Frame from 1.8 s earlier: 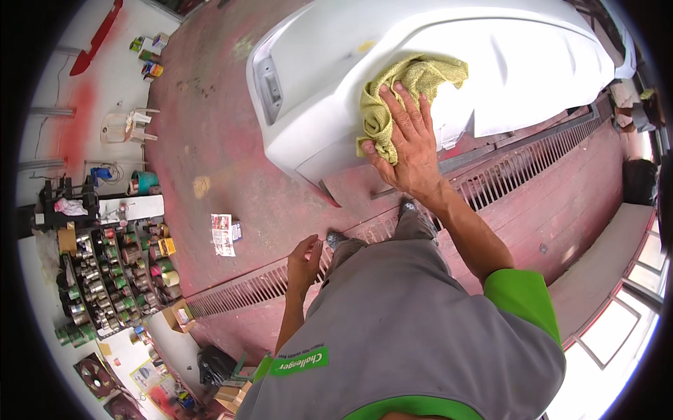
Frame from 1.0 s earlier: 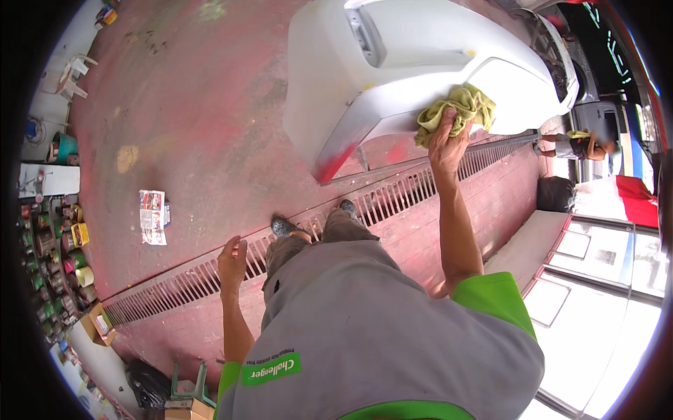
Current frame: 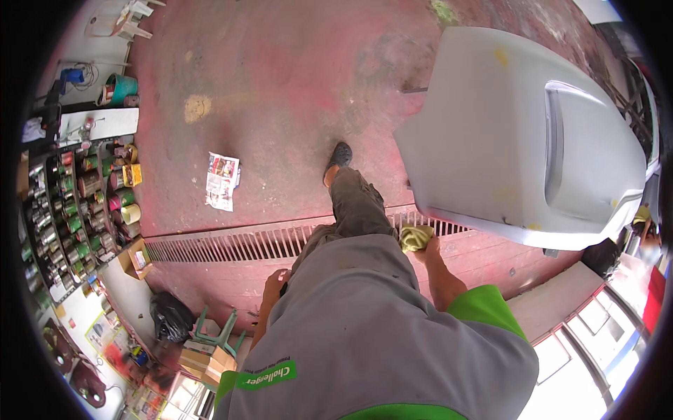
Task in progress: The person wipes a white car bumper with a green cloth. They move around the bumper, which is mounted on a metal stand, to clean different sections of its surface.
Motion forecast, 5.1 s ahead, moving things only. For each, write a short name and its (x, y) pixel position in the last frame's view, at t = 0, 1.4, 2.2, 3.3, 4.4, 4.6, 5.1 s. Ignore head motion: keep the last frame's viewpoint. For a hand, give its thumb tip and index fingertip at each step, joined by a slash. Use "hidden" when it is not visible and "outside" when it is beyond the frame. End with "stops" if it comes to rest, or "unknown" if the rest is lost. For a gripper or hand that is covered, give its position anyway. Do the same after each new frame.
yellow-green cloth: (415, 237) (374, 123) hidden (404, 145) (604, 108) (601, 126) (542, 79)
left hand: (288, 271)/(286, 269) (421, 35)/(423, 57) (441, 74)/(485, 80) (406, 137)/(401, 151) outside/(485, 12) outside outside
right hand: (428, 229)/(417, 225) (389, 132)/(386, 123) (387, 129)/(374, 122) (361, 208)/(344, 214) (602, 114)/(618, 129) (586, 106)/(602, 114) (524, 60)/(540, 65)

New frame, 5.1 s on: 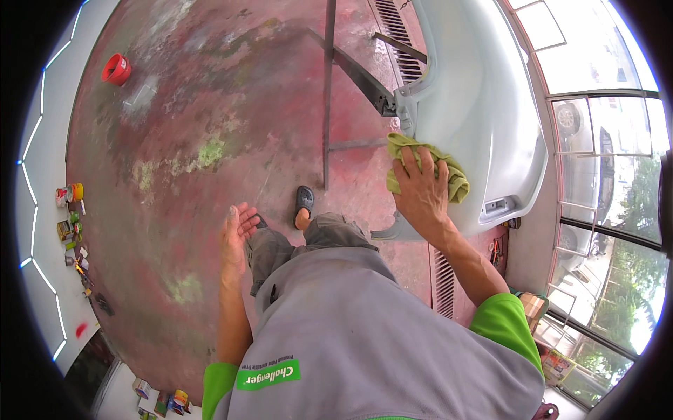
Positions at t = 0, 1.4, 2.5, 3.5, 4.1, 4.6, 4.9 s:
yellow-green cloth: (426, 169) (229, 154) (410, 15) (386, 100) (382, 103) (421, 56) (394, 2)
left hand: (231, 208)/(246, 204) (242, 171)/(252, 153) (198, 152)/(200, 156) (246, 37)/(244, 42) (198, 78)/(195, 81) (201, 87)/(200, 92) (193, 85)/(192, 92)
right hand: (401, 179)/(400, 156) (323, 185)/(318, 171) (400, 23)/(412, 5) (368, 97)/(396, 100) (371, 112)/(396, 107) (407, 64)/(430, 48) (390, 10)/outside

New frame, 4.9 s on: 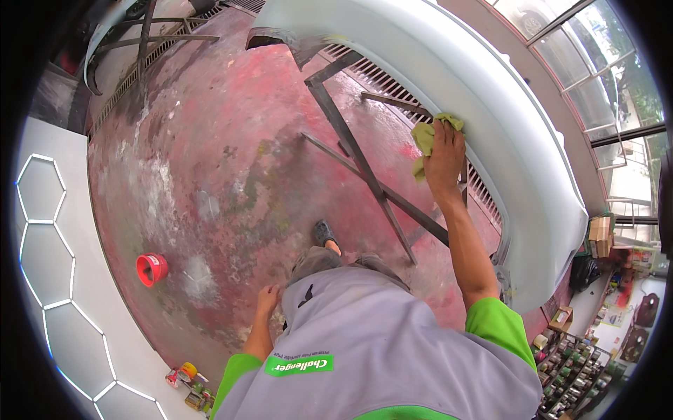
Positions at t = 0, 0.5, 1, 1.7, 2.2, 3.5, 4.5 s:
yellow-green cloth: (432, 141) (343, 68) (342, 64) (335, 68) (290, 35) (299, 53) (294, 62)
left hand: (277, 285)/(277, 286) (260, 284)/(264, 287) (248, 250)/(250, 254) (250, 155)/(248, 159) (258, 64)/(283, 62) (294, 68)/(298, 56) (291, 60)/(298, 60)
right hand: (432, 151)/(438, 122) (346, 47)/(345, 37) (314, 67)/(313, 58) (319, 69)/(309, 63) (304, 15)/(316, 17) (325, 64)/(316, 69) (324, 60)/(314, 63)

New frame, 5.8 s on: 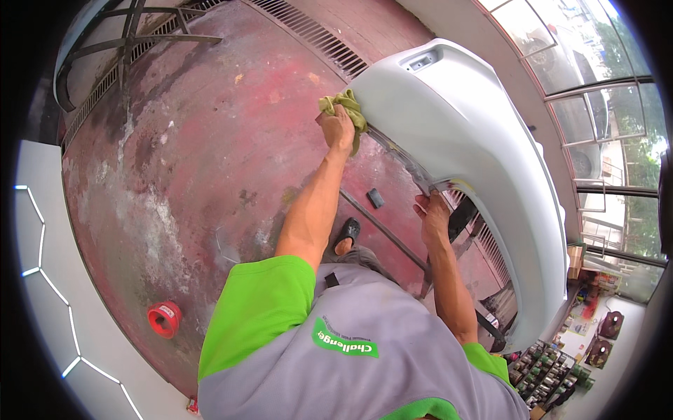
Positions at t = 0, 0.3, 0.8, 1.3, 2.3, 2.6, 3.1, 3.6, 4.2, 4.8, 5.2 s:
yellow-green cloth: (345, 113) (361, 111) (480, 233) (553, 263) (486, 137) (422, 102) (496, 175) (460, 100) (406, 114) (356, 151) (353, 135)
left hand: (339, 103)/(336, 106) (373, 113)/(355, 99) (484, 208)/(482, 228) (316, 96)/(321, 113) (321, 112)/(341, 117) (318, 116)/(347, 128) (255, 135)/(269, 160) (296, 136)/(317, 161) (314, 146)/(332, 156) (323, 140)/(333, 144) (324, 137)/(332, 145)
right hand: (433, 190)/(425, 191) (432, 191)/(421, 195) (479, 237)/(499, 231) (567, 262)/(568, 259) (468, 131)/(490, 114) (401, 87)/(418, 77) (502, 154)/(524, 160) (455, 64)/(466, 67) (396, 112)/(400, 114) (355, 148)/(358, 151) (348, 141)/(351, 144)

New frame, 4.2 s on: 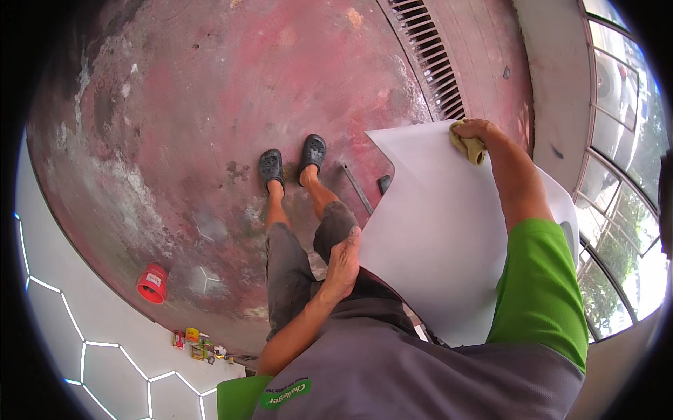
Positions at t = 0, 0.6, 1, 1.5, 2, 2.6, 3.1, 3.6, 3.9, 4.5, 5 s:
yellow-green cloth: (468, 141) (386, 146) (395, 144) (403, 182) (377, 220) (370, 243) (412, 283) (396, 159) (382, 145) (466, 120) (535, 179)
left hand: (353, 230)/(372, 239) (373, 248)/(381, 238) (375, 236)/(382, 251) (356, 217)/(373, 247) (317, 215)/(376, 211) (286, 211)/(347, 206) (301, 202)/(347, 204) (339, 226)/(358, 229) (364, 255)/(365, 241) (351, 252)/(350, 236) (307, 212)/(308, 204)
right hand: (458, 135)/(459, 132) (387, 144)/(388, 145) (386, 151)/(387, 152) (392, 199)/(394, 192) (366, 231)/(360, 222) (370, 278)/(360, 265) (396, 313)/(389, 296) (383, 170)/(389, 164) (380, 147)/(380, 143) (472, 129)/(474, 127) (540, 189)/(544, 180)

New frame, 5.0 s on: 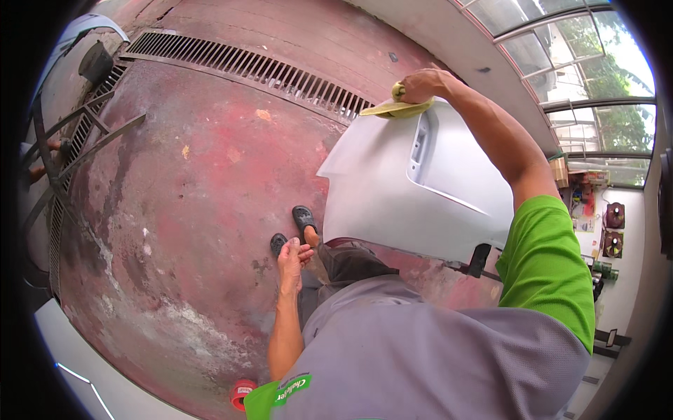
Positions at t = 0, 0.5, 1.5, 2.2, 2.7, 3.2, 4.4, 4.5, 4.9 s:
yellow-green cloth: (399, 104) (434, 253) (469, 298) (207, 276) (123, 179) (190, 47) (222, 262) (221, 279) (249, 328)
left hand: (294, 239)/(298, 239) (246, 291)/(241, 294) (345, 284)/(332, 265) (200, 284)/(199, 277) (80, 192)/(91, 171) (168, 27)/(192, 27) (251, 189)/(254, 195) (245, 224)/(250, 221) (265, 326)/(260, 316)
right hand: (402, 105)/(410, 97) (439, 263)/(458, 246) (483, 287)/(482, 276) (230, 284)/(230, 263) (216, 147)/(220, 150) (223, 51)/(240, 64) (232, 272)/(235, 257) (233, 289)/(233, 272) (261, 356)/(262, 337)

